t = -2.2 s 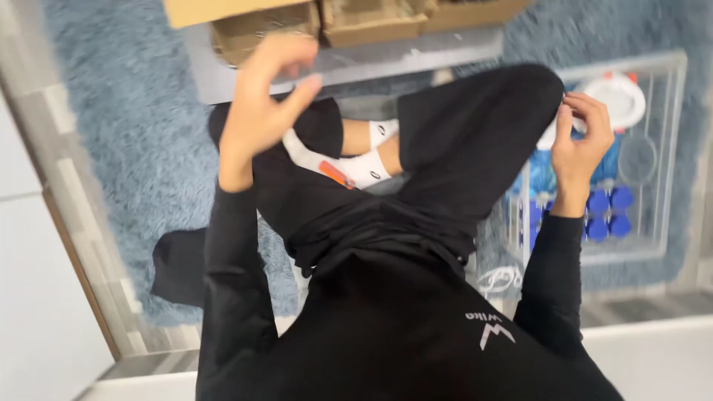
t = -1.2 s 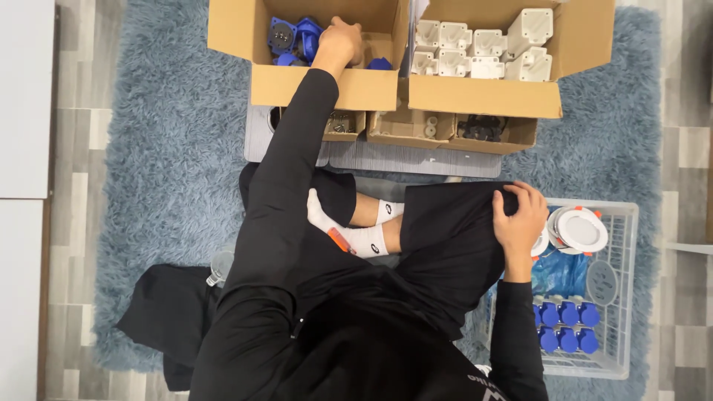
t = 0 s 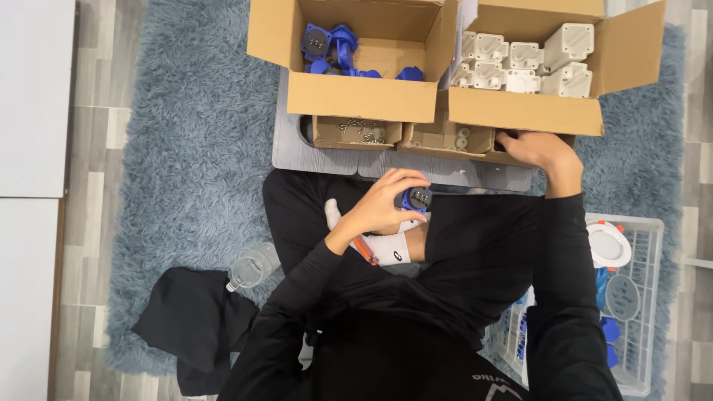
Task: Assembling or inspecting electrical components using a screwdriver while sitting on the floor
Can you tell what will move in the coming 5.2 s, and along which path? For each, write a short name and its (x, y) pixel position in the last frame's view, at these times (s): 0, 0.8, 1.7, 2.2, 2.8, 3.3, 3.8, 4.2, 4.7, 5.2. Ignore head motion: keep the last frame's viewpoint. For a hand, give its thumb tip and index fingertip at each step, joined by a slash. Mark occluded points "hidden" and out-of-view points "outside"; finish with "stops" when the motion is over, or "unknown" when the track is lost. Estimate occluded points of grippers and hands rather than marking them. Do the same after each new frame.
blue socket with flip lid: (417, 199) (408, 186) (413, 172) stops
black rubber gasket: hidden hidden (443, 196) (431, 195) (429, 199) (422, 197) (419, 188) (414, 172) stops
left hand: (426, 224)/(428, 186) (415, 206)/(414, 177) (439, 219)/(439, 194) (421, 202)/(428, 202) (423, 204)/(428, 201) (411, 201)/(415, 201) (406, 191)/(410, 191) (403, 180)/(407, 180) (404, 184)/(407, 184) (402, 182)/(403, 185)
right hand: (492, 137)/(510, 139) (519, 145)/(517, 132) (450, 194)/(452, 188) (435, 199)/(438, 191) (428, 203)/(428, 201) (431, 203)/(430, 198) (428, 190)/(428, 188) (425, 182)/(424, 181) stops

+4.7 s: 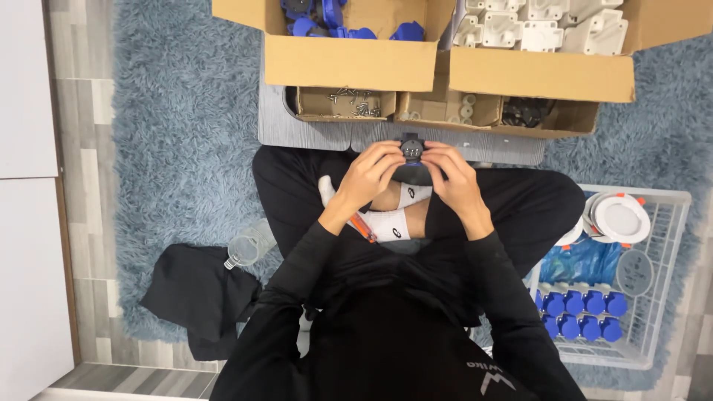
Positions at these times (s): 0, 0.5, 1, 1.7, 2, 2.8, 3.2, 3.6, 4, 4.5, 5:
blue socket with flip lid: (412, 150) (411, 151) (413, 152) (410, 151) (409, 151) (393, 164) (396, 168) (384, 162) (381, 172) (402, 184) (401, 183)
black rubber gasket: (412, 148) (411, 150) (413, 151) (410, 150) (409, 151) (395, 163) (398, 167) (386, 160) hidden hidden hidden
white plastic socket housing: (597, 33) (597, 33) (597, 33) hidden hidden (596, 22) (587, 12) (487, 146) (414, 181) (406, 189) (408, 185)
left hand: (402, 159)/(405, 159) (399, 158)/(400, 160) (405, 164)/(400, 164) (408, 169)/(399, 136) (410, 169)/(397, 138) (402, 184)/(393, 145) (401, 190)/(395, 149) (395, 183)/(391, 135) (394, 197)/(389, 140) (407, 205)/(413, 163) (408, 205)/(413, 163)
right hand: (423, 157)/(421, 155) (422, 160)/(421, 160) (423, 163)/(422, 161) (421, 165)/(419, 163) (420, 169)/(418, 166) (581, 25)/(614, 31) (602, 19)/(608, 31) (491, 173)/(496, 129) (402, 210)/(422, 149) (398, 200)/(412, 157) (398, 196)/(412, 153)

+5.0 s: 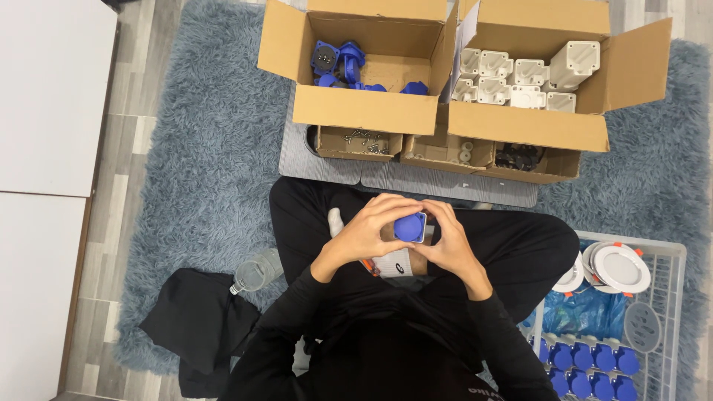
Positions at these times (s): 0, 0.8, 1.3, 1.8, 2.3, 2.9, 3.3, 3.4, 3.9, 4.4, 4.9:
blue socket with flip lid: (409, 227) (397, 218) (386, 220) (382, 216) (383, 213) (385, 215) (383, 210) (381, 208) (378, 207) (370, 213) (377, 217)
white plastic socket housing: (416, 229) (399, 210) (390, 212) (387, 211) (389, 207) (391, 210) (388, 204) (388, 204) (386, 204) (381, 208) (384, 210)
small white round plug: hidden hidden hidden hidden hidden hidden hidden (444, 152) (424, 198) (404, 211) (402, 215)
left hand: (415, 248)/(420, 210) (411, 227)/(405, 186) (403, 227)/(394, 188) (399, 218)/(386, 194) (400, 220)/(391, 193) (400, 223)/(395, 194) (395, 220)/(378, 190) (392, 216)/(377, 190) (386, 206)/(385, 188) (384, 208)/(380, 191) (394, 219)/(388, 199)
right hand: (406, 243)/(419, 204) (398, 234)/(404, 191) (420, 150)/(426, 150) (424, 148)/(428, 159) (418, 138)/(427, 150) (420, 136)/(436, 140) (441, 153)/(438, 142) (442, 158)/(440, 145) (421, 204)/(427, 193) (407, 216)/(404, 205) (405, 219)/(401, 210)

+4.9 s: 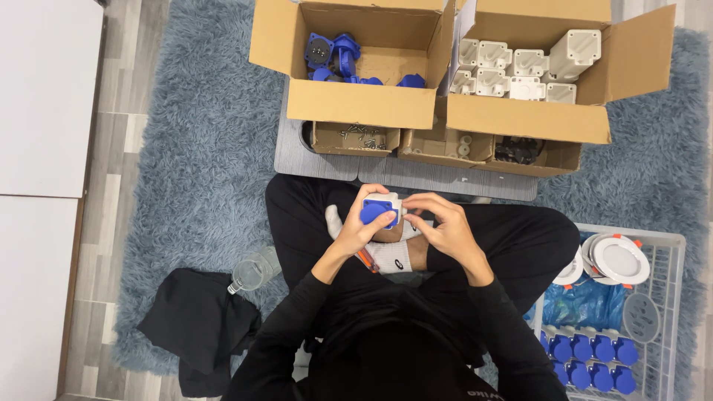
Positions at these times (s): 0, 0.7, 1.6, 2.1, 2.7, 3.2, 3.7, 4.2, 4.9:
blue socket with flip lid: (378, 213) (401, 233) (395, 200) (400, 187) (402, 181) stops
white plastic socket housing: (385, 206) (400, 215) (394, 199) (399, 189) (402, 184) stops
orange-handled screwdriver: (365, 258) (365, 258) (364, 254) (375, 257) (448, 181) (400, 144) (415, 136) (442, 136) (449, 136)
left hand: (396, 215)/(389, 194) (417, 238)/(405, 205) (405, 217)/(397, 180) (411, 200)/(399, 172) (416, 194)/(397, 168) (418, 191)/(394, 169) (394, 176)/(372, 153) (376, 152)/(376, 138) (375, 147)/(376, 136)
right hand: (406, 214)/(403, 206) (418, 207)/(413, 220) (371, 273)/(374, 255) (378, 273)/(383, 259) (484, 211)/(520, 194) (416, 160)/(434, 153) (439, 153)/(458, 142) (485, 152)/(521, 143) (492, 149)/(525, 141)

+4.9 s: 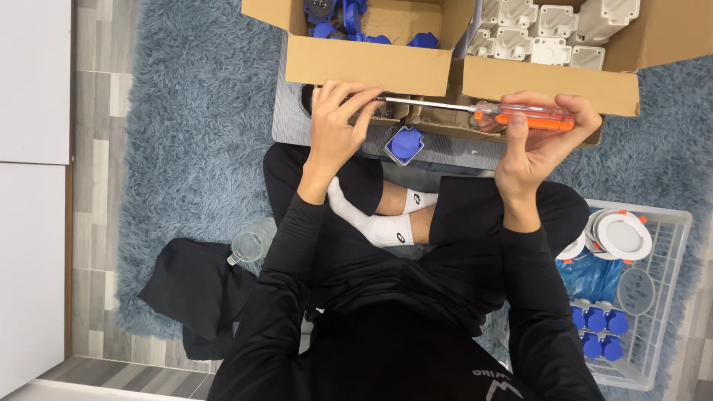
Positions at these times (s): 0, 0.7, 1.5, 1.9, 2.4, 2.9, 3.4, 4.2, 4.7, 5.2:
orange-handled screwdriver: (492, 114) (507, 114) (531, 99) (485, 105) (451, 106) (456, 114) (454, 104) (455, 98) (456, 104) (455, 106)
small metal screw: (378, 99) (383, 103) (417, 128) (424, 133) (421, 140) stops
left hand: (379, 102)/(381, 89) (383, 107)/(384, 99) (420, 155)/(415, 116) (418, 161)/(414, 137) (413, 154)/(409, 140) (414, 151)/(413, 137) (413, 150)/(411, 136) stops
right hand: (516, 110)/(559, 103) (534, 110)/(578, 99) (524, 95)/(619, 60) (474, 105)/(515, 64) (450, 118)/(460, 67) (438, 114)/(452, 64) (442, 108)/(453, 64) (435, 105)/(455, 50) (462, 119)/(453, 47) (426, 97)/(449, 50)

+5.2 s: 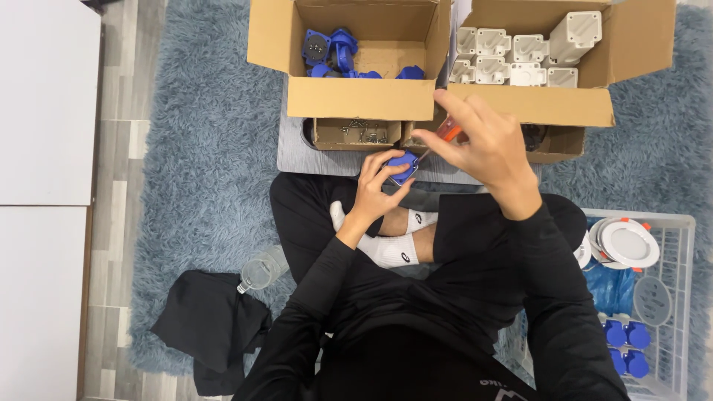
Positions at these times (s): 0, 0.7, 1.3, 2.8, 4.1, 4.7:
orange-handled screwdriver: (443, 134) (440, 132) (438, 135) (430, 144) (436, 129) (446, 131)
right hand: (418, 128)/(432, 88) (419, 132)/(428, 94) (427, 141)/(422, 100) (427, 154)/(412, 112) (437, 136)/(455, 117) (451, 140)/(474, 125)

